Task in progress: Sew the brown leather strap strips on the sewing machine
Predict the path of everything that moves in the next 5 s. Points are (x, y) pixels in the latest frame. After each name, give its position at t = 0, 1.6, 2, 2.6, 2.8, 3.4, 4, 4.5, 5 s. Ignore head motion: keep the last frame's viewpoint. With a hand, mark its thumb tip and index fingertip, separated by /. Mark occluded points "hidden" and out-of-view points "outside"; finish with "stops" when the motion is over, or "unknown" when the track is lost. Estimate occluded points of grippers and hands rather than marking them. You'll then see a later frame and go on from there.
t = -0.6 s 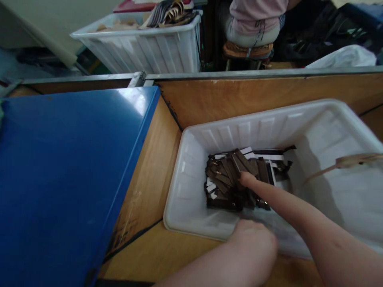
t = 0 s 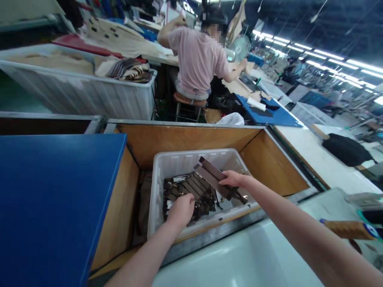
brown zipper strap panel with white backing: (215, 177) outside outside outside outside outside outside outside outside

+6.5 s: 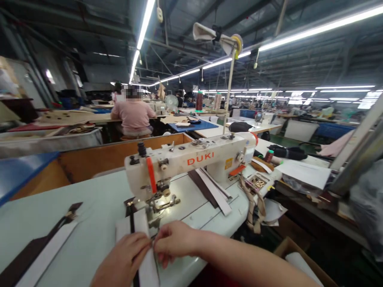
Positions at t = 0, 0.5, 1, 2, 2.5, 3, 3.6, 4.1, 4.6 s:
brown zipper strap panel with white backing: (136, 247) (137, 259) (138, 272) (153, 266) (150, 263) (144, 252) (142, 264) (145, 272) (145, 265)
scissors with tan cloth tether: (245, 185) (251, 180) (231, 197) (170, 248) (215, 211) (245, 186) (241, 187) stops
right hand: (160, 254)/(159, 257) (248, 182)/(249, 181) unknown

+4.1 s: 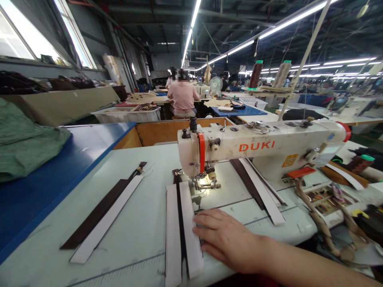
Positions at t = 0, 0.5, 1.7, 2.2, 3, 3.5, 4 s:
brown zipper strap panel with white backing: (183, 230) (183, 224) (188, 208) (183, 192) (187, 207) stops
right hand: (202, 251)/(193, 236) (196, 242)/(191, 232) (198, 215)/(195, 207) (191, 214)/(194, 209) (198, 215)/(194, 206) (198, 214)/(195, 205) (206, 207)/(203, 210)

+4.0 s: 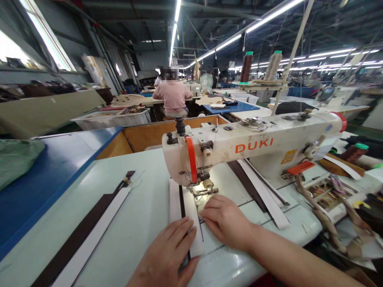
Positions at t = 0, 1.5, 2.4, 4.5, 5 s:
brown zipper strap panel with white backing: (184, 217) (184, 216) (184, 215) hidden (65, 259)
left hand: (194, 253)/(198, 232) (187, 258)/(200, 248) (190, 241)/(197, 233) unknown
right hand: (203, 218)/(200, 222) (204, 231)/(198, 231) (204, 232)/(202, 233) (202, 215)/(200, 223) (202, 217)/(199, 225)

